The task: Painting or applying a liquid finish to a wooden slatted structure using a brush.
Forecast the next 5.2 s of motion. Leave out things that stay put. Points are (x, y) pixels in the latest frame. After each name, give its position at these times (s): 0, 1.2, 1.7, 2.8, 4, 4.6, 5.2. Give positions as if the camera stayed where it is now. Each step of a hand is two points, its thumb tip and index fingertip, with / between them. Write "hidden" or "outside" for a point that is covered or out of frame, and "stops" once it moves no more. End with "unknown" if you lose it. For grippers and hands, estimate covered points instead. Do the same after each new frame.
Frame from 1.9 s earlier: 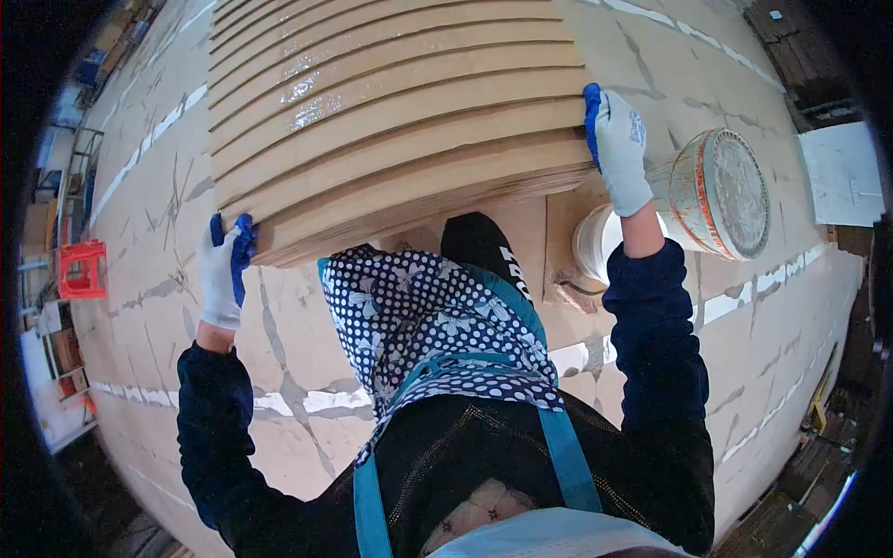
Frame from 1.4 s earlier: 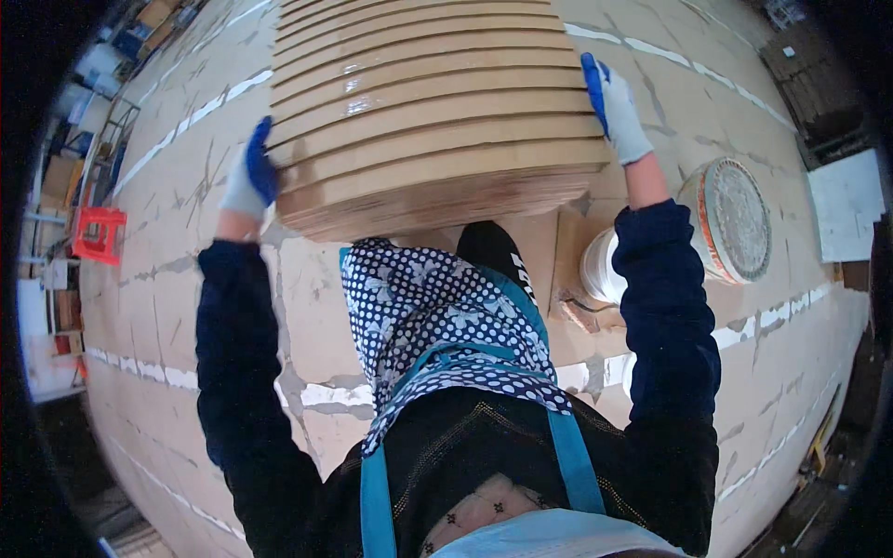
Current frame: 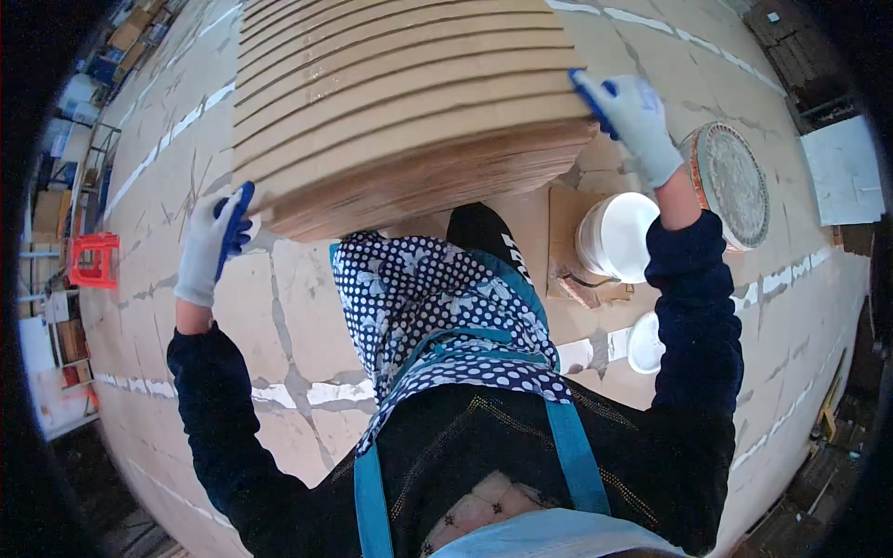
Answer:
left hand: (248, 190)/(252, 211) (243, 192)/(250, 195) (252, 206)/(250, 222) (237, 174)/(234, 171) (227, 195)/(243, 180) (258, 185)/(261, 181) (246, 163)/(240, 134)
right hand: (582, 98)/(599, 99) (587, 73)/(585, 87) (580, 94)/(598, 102) (591, 78)/(581, 82) (599, 87)/(592, 92) (572, 90)/(578, 103) (573, 35)/(572, 42)

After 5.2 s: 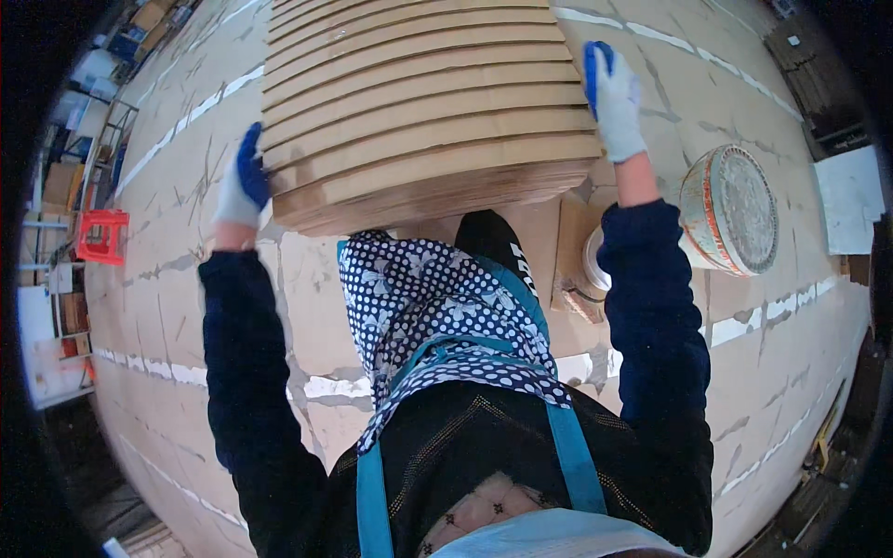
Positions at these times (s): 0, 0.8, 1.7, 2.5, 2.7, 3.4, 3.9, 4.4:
wide wooden-handled brush: (582, 301) (582, 301) (582, 301) (582, 301) (582, 301) (582, 301) (583, 301) (654, 286)
fanned bunch of cardboard sheets: (419, 70) (415, 49) stops
left hand: (262, 154)/(257, 124) (262, 115)/(270, 129) (275, 72)/(280, 82) (270, 79)/(273, 86) (275, 63)/(272, 72) (255, 74)/(253, 78) (263, 58)/(260, 70) (263, 62)/(260, 74)
right hand: (594, 49)/(593, 55) (571, 40)/(579, 58) (530, 3)/(547, 16) (527, 2)/(545, 16) outside/(548, 6) (551, 319)/(559, 304) (593, 291)/(595, 298) (662, 289)/(656, 284)

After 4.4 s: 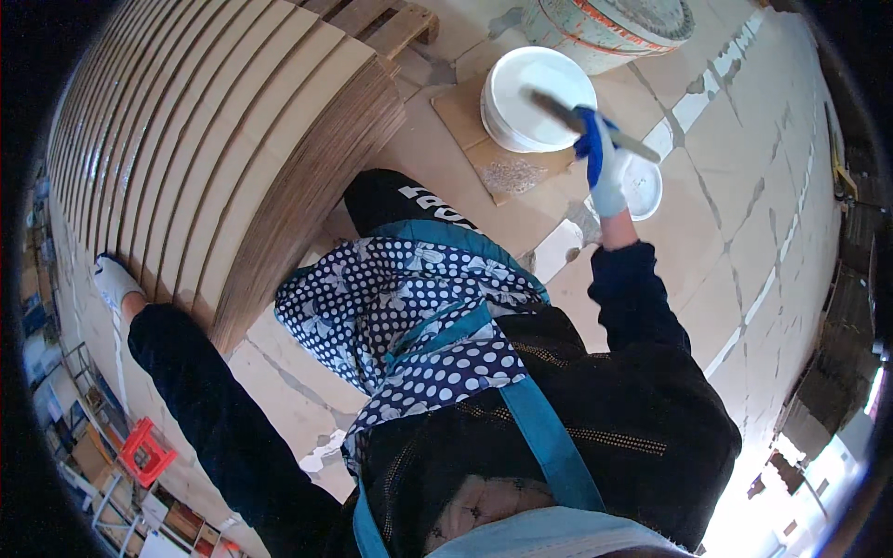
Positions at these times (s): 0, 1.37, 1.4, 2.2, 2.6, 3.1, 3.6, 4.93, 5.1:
wide wooden-handled brush: (575, 120) (600, 94) (602, 95) (582, 91) (290, 97) (181, 191) (112, 138) (94, 138) (136, 165)
left hand: (101, 257)/(110, 262) (103, 255)/(112, 259) (103, 253)/(113, 257) (107, 246)/(116, 254) (103, 233)/(111, 248) stops
right hand: (585, 120)/(575, 118) (622, 101)/(607, 102) (626, 102)/(609, 103) (559, 112)/(564, 93) (283, 145)/(231, 139) (151, 216)/(152, 187) (96, 153)/(87, 145) (67, 161)/(77, 136) (108, 189)/(116, 158)

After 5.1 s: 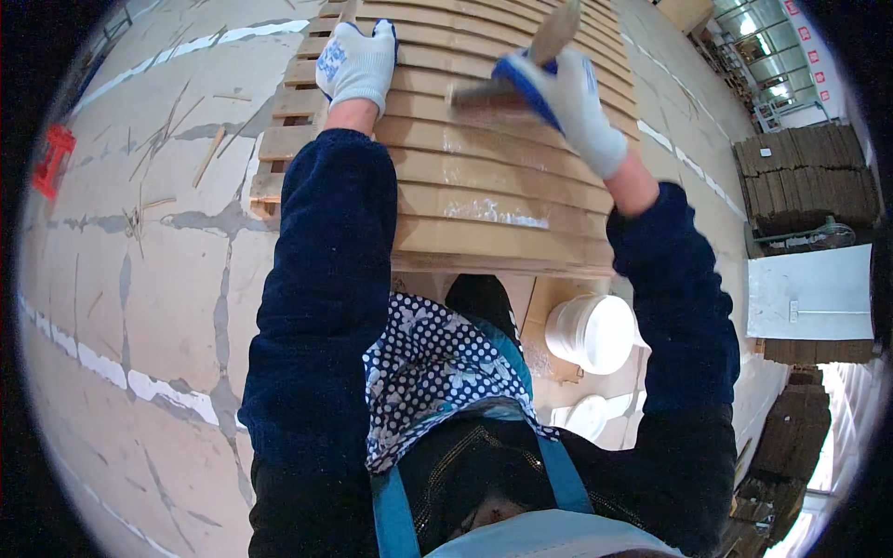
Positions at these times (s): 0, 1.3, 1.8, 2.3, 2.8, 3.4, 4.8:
wide wooden-handled brush: (511, 84) (492, 270) (540, 202) (574, 69) (576, 145) (562, 66) (506, 75)
left hand: (392, 19)/(358, 37) (386, 21)/(348, 30) (381, 26)/(343, 37) (383, 24)/(357, 47) (577, 163)/(567, 83) (585, 50)/(557, 50) (530, 50)/(517, 42)
right hand: (513, 63)/(530, 64) (503, 253)/(498, 226) (556, 189)/(556, 171) (577, 61)/(584, 53) (585, 161)/(575, 147) (614, 135)/(606, 151) (613, 139)/(604, 154)

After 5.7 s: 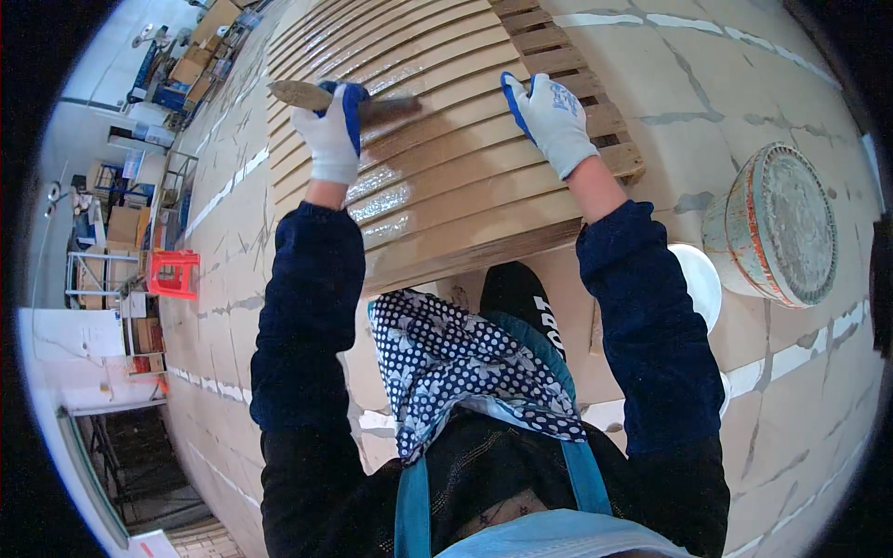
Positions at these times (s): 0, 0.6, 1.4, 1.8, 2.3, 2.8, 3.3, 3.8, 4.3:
wide wooden-handled brush: (357, 103) (337, 64) (373, 86) (382, 198) (424, 284) (375, 293) (356, 281) (375, 265) (370, 188)
left hand: (353, 90)/(355, 92) (324, 51)/(323, 56) (358, 68)/(351, 68) (361, 175)/(363, 170) (422, 256)/(412, 261) (371, 274)/(364, 283) (351, 266)/(358, 261) (367, 242)/(352, 224) (360, 183)/(366, 174)

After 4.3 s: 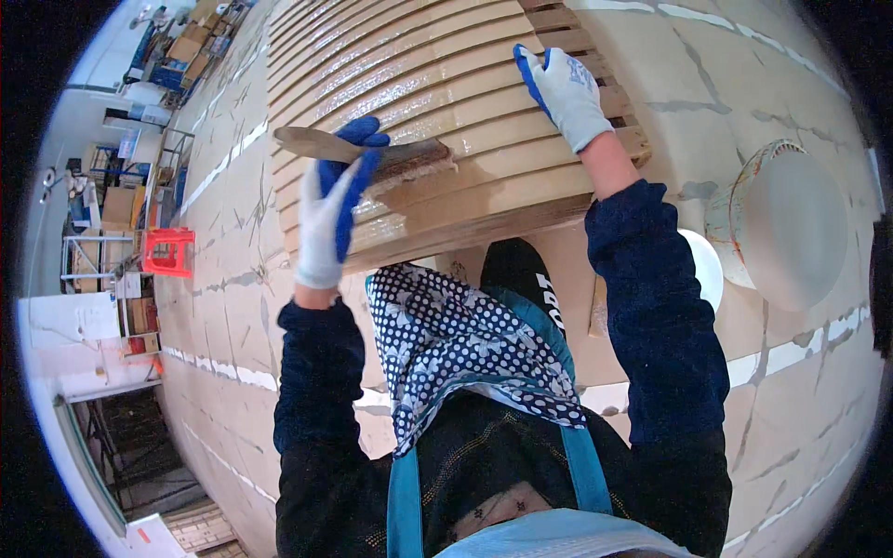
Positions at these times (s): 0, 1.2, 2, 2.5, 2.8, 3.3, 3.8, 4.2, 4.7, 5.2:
wide wooden-handled brush: (377, 153) (393, 98) (385, 220) (416, 134) (350, 54) (390, 176) (374, 102) (340, 14) (371, 182) (359, 269)
left hand: (366, 148)/(372, 140) (385, 93)/(380, 107) (375, 194)/(388, 193) (404, 100)/(399, 111) (334, 34)/(327, 40) (390, 161)/(367, 140) (279, 124)/(262, 133) (304, 116)/(290, 122) (298, 115)/(293, 124) (303, 113)/(297, 121)
right hand: (521, 51)/(548, 68) (517, 50)/(547, 64) (523, 60)/(555, 70) (524, 54)/(552, 71) (520, 52)/(549, 68) (478, 81)/(500, 37) (342, 94)/(367, 88) (321, 11)/outside (353, 169)/(363, 153) (359, 260)/(352, 248)

